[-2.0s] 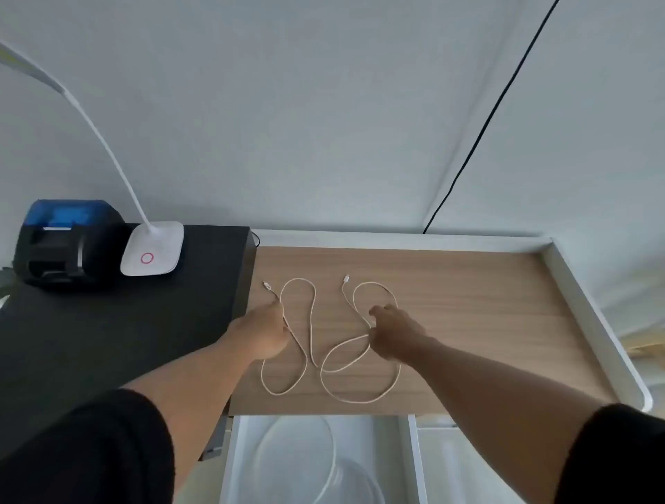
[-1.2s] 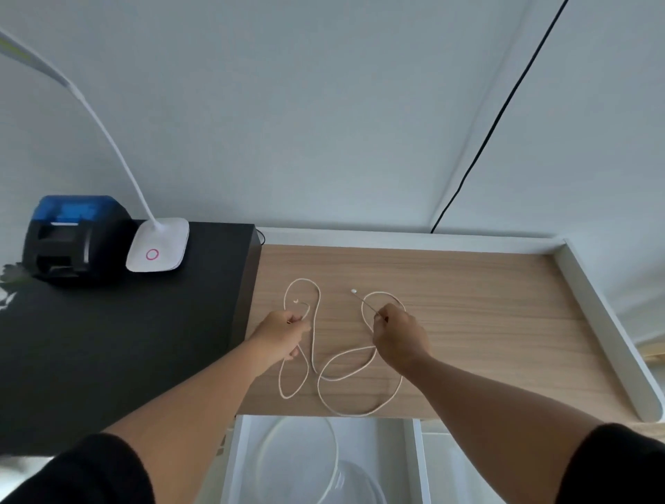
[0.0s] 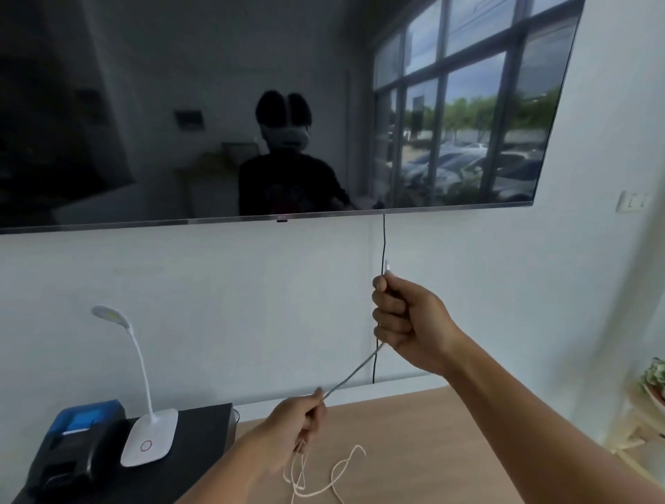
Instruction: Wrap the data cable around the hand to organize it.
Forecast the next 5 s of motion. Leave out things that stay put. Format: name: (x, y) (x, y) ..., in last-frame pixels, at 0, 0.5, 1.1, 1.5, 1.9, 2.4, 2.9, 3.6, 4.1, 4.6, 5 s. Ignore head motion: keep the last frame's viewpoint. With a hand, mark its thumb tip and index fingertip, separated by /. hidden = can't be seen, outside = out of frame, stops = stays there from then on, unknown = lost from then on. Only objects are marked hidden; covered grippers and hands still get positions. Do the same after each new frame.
white data cable: (317, 436) (300, 388) (305, 428) (296, 397) (349, 349) (336, 375) (354, 324) (347, 338) (329, 444) (360, 361) (321, 416)
left hand: (320, 390)/(314, 419) (311, 339)/(310, 369) (325, 338)/(326, 358) (314, 342)/(301, 372) (319, 369)/(312, 397) (311, 335)/(297, 362) (321, 369)/(301, 401) (311, 343)/(294, 384) (352, 327)/(335, 351) (324, 369)/(303, 407) (316, 364)/(316, 396)
right hand: (381, 278)/(381, 292) (389, 374)/(381, 386) (313, 341)/(321, 367) (357, 333)/(356, 394) (476, 231)/(384, 256) (363, 490)/(357, 441) (392, 279)/(328, 301) (385, 331)/(359, 334) (282, 426)/(297, 455) (382, 319)/(355, 362) (297, 386)/(296, 467)

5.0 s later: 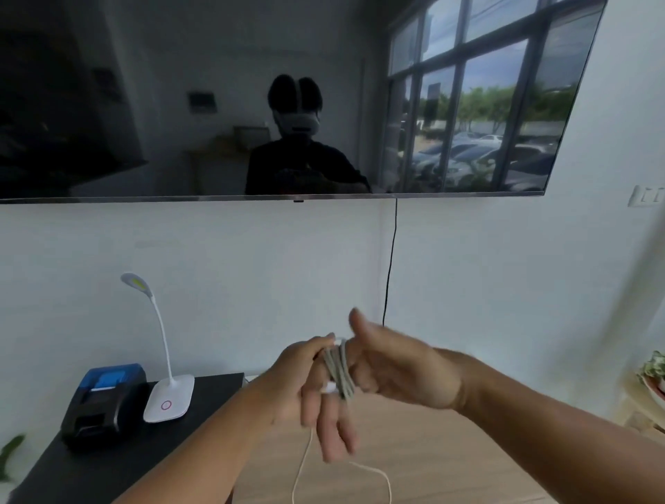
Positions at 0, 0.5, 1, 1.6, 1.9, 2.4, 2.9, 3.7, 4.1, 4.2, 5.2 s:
white data cable: (339, 371) (361, 338) (337, 435) (385, 306) (370, 320) (365, 342) (354, 340) (386, 316) (382, 269) (379, 260) (369, 362)
left hand: (331, 333)/(331, 360) (331, 349)/(313, 373) (329, 330)/(316, 351) (312, 347)/(301, 373) (324, 346)/(324, 372) (332, 328)/(330, 365) (314, 342)/(332, 369) (274, 396)/(287, 393) (270, 319)/(258, 314) (313, 265)/(302, 256) (357, 275)/(351, 313)
right hand: (319, 342)/(317, 409) (382, 355)/(370, 357) (345, 463)/(336, 465) (384, 305)/(358, 301) (380, 293)/(330, 340) (381, 289)/(335, 341) (355, 286)/(306, 375) (399, 272)/(359, 306) (397, 223)/(354, 257) (394, 214)/(350, 249) (355, 311)/(334, 362)

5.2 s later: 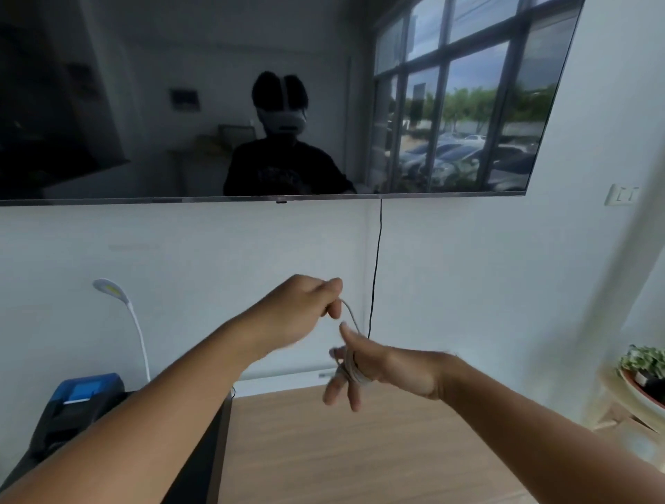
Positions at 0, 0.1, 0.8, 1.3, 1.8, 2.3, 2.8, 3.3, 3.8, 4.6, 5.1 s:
white data cable: (352, 366) (359, 335) (328, 346) (341, 326) (336, 365) (346, 358) (338, 336) (308, 350) (300, 339) (313, 344) (314, 345)
left hand: (339, 277)/(333, 317) (345, 309)/(342, 342) (319, 306)/(313, 329) (321, 349)/(329, 323) (319, 353)/(328, 374) (328, 348)/(346, 344) (320, 333)/(327, 327) (295, 335)/(304, 320) (287, 329)/(295, 315) (302, 331)/(318, 320) (300, 333)/(316, 323)
right hand: (337, 315)/(318, 366) (362, 286)/(325, 324) (327, 295)/(287, 360) (339, 298)/(319, 319) (317, 337)/(301, 368) (329, 358)/(328, 387) (346, 327)/(336, 340) (325, 327)/(319, 325) (311, 333)/(315, 324) (317, 329)/(319, 324) (322, 329)/(323, 334)

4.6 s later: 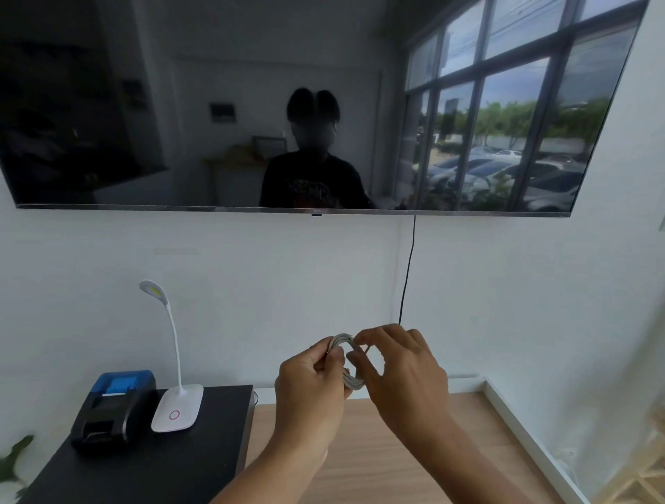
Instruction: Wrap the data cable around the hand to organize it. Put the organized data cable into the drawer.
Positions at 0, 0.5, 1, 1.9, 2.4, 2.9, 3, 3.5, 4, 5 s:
white data cable: (348, 361) (349, 362) (341, 364) (337, 375) (330, 478) outside outside outside outside outside
left hand: (337, 347)/(354, 337) (335, 348)/(352, 339) (326, 354)/(342, 345) (324, 358)/(344, 352) (321, 459)/(329, 453) outside outside outside outside outside
right hand: (352, 345)/(353, 340) (357, 346)/(358, 351) (357, 345)/(342, 336) (349, 345)/(349, 359) (342, 457)/(338, 453) outside outside outside outside outside

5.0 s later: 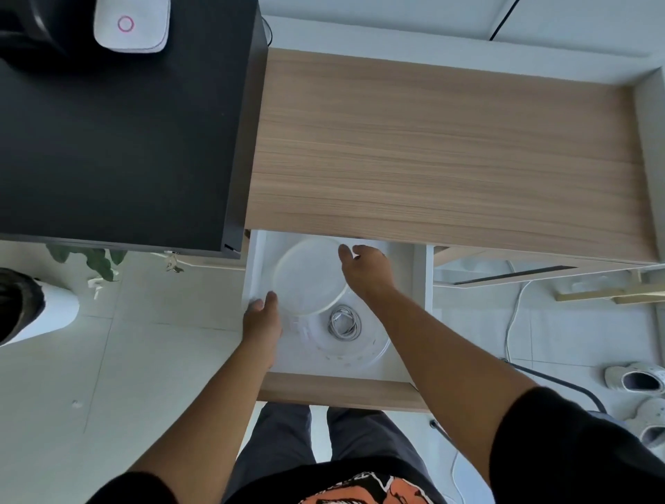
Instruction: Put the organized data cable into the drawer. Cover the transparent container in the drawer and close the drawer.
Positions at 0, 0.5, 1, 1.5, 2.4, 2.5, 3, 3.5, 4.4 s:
round translucent lid: (310, 276) (336, 308) (350, 322) (342, 314) (345, 312) (345, 313) (343, 314) (342, 312) (340, 308)
left hand: (271, 294)/(270, 301) (308, 330)/(294, 320) (316, 326)/(304, 328) (306, 314)/(287, 304) (333, 301)/(326, 249) (336, 300)/(332, 253) (337, 307)/(333, 263) (306, 365)/(331, 310) (244, 381)/(233, 369)
right hand: (345, 247)/(345, 258) (377, 291)/(381, 290) (393, 319)/(392, 317) (380, 314)/(388, 308) (380, 326)/(398, 335) (371, 331)/(383, 346) (363, 331)/(386, 313) (361, 329)/(390, 288) (411, 392)/(428, 386)

